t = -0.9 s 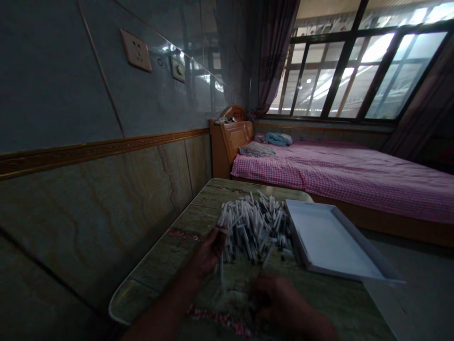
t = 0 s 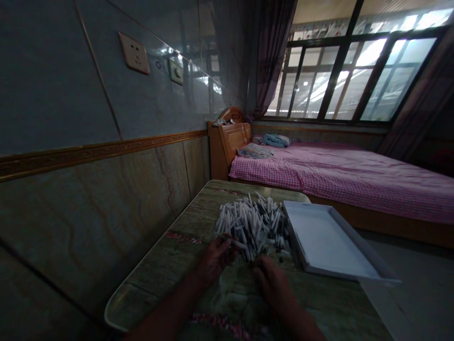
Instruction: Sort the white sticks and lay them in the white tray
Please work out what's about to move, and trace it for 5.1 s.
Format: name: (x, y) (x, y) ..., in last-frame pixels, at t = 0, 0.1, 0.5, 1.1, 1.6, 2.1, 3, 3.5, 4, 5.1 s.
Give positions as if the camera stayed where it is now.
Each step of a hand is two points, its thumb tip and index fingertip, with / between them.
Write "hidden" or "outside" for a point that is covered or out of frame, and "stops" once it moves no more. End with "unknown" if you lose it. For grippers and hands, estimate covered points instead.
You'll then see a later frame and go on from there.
white pen-like stick: (235, 242) (239, 246) (242, 251) (243, 250) (243, 251) (244, 255) (245, 255) (244, 257) (246, 255) (270, 255)
left hand: (233, 241)/(229, 238) (236, 244)/(232, 241) (242, 250)/(237, 245) (242, 249)/(236, 245) (243, 251)/(238, 247) (246, 254)/(241, 252) (246, 254)/(241, 253) (248, 255)/(242, 256) (250, 254)/(244, 254) (255, 265)/(259, 265)
right hand: (256, 270)/(252, 274) (259, 263)/(256, 268) (261, 259)/(261, 255) (260, 262)/(259, 262) (260, 263)/(258, 263) (263, 266)/(259, 271) (261, 265)/(259, 275) (260, 266)/(260, 278) (260, 267)/(259, 280) (277, 246)/(275, 258)

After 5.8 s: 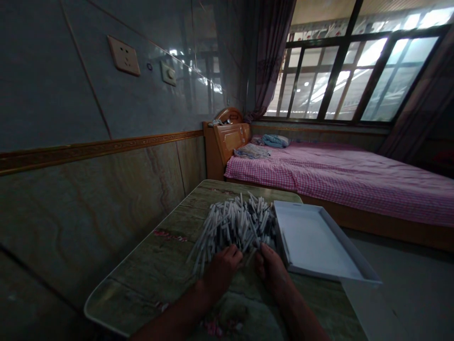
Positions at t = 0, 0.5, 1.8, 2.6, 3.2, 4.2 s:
white pen-like stick: (255, 237) (245, 244) (236, 248) (255, 238) (267, 232) (236, 245)
left hand: (237, 265)/(241, 265) (223, 231)/(222, 231) (223, 231)/(222, 233) (245, 247)/(246, 241) (259, 240)/(263, 237) (219, 226)/(221, 229)
right hand: (260, 244)/(260, 258) (252, 251)/(251, 262) (246, 263)/(243, 260) unknown

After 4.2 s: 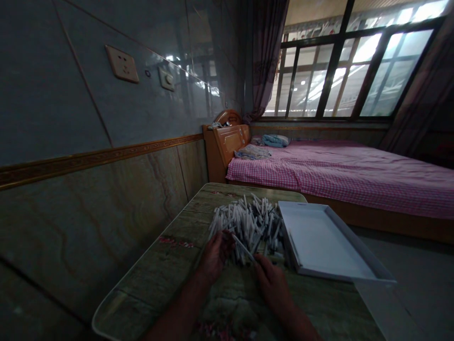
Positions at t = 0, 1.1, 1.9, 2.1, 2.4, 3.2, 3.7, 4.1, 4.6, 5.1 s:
white pen-like stick: (243, 248) (239, 250) (239, 255) (237, 255) (287, 236) hidden hidden hidden (298, 250) (298, 250)
left hand: (224, 230)/(227, 233) (225, 232)/(228, 235) (227, 234)/(230, 237) (226, 233)/(232, 236) (223, 234)/(229, 230) (255, 267)/(260, 274) (257, 269)/(259, 279) (259, 274)/(262, 280) (244, 247)/(249, 250) (247, 254)/(253, 259)
right hand: (255, 263)/(249, 260) (254, 266)/(248, 261) (247, 265)/(250, 277) unknown

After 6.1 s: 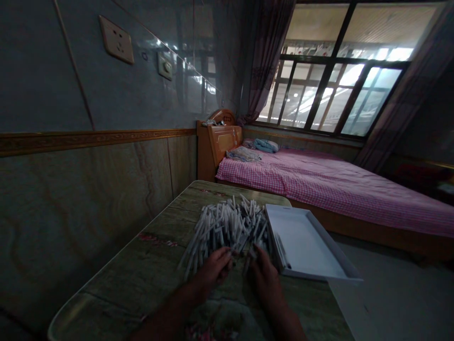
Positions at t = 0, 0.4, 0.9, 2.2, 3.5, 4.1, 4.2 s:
white pen-like stick: hidden (228, 267) (230, 261) (224, 245) (228, 252) stops
left hand: (234, 252)/(236, 255) (228, 249)/(229, 251) (230, 246)/(229, 246) (219, 240)/(217, 239) (223, 241)/(219, 241) (218, 240)/(216, 240) (225, 242)/(221, 242)
right hand: (254, 261)/(252, 247) (260, 266)/(254, 255) (258, 254)/(251, 247) (253, 264)/(249, 259) (251, 271)/(244, 266) (251, 272)/(245, 267) (251, 273)/(243, 270)

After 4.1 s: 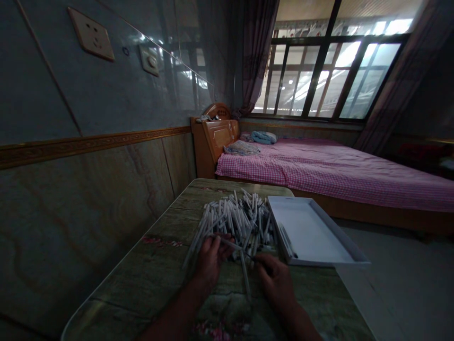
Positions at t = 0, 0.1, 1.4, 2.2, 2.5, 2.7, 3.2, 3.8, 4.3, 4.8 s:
white pen-like stick: (233, 245) (234, 248) (227, 237) (235, 244) stops
left hand: (223, 236)/(220, 237) (229, 238)/(226, 238) (225, 240)/(224, 237) (234, 245)/(231, 242) (235, 245)/(231, 242) (234, 245)/(231, 242) (237, 245)/(232, 243) stops
right hand: (258, 265)/(251, 261) (258, 266)/(250, 264) (259, 262)/(255, 259) (256, 248)/(257, 250) (256, 251)/(255, 247) (256, 251)/(256, 250) (256, 253)/(255, 250) (258, 255)/(254, 254) (257, 251)/(252, 253) (259, 252)/(253, 261)

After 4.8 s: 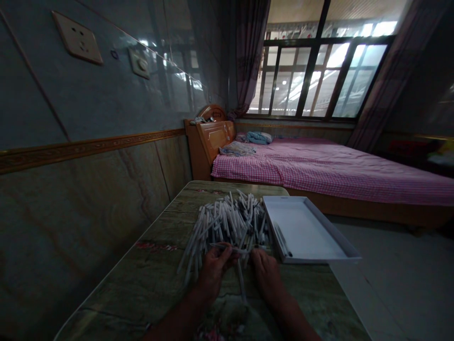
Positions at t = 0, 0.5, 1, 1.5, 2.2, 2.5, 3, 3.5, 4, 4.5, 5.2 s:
white pen-like stick: (231, 248) (231, 248) (231, 247) (233, 249) (235, 247) (234, 247) (234, 247) (233, 250) (250, 239) (251, 238) (230, 250)
left hand: (235, 247)/(229, 247) (234, 246)/(228, 246) (232, 245)/(228, 245) (233, 247)/(230, 246) (236, 244)/(233, 245) (236, 243)/(233, 245) (235, 243)/(232, 245) (240, 249)/(236, 251) (240, 257)/(245, 252) (239, 251)/(243, 248) (214, 233)/(213, 232)
right hand: (254, 252)/(248, 262) (252, 250)/(249, 263) (250, 252)/(250, 263) (249, 253)/(251, 262) (252, 250)/(257, 265) (250, 253)/(252, 264) (250, 252)/(250, 265) (246, 255)/(243, 265) (257, 245)/(251, 252) (258, 247)/(251, 252) (245, 262)/(238, 261)

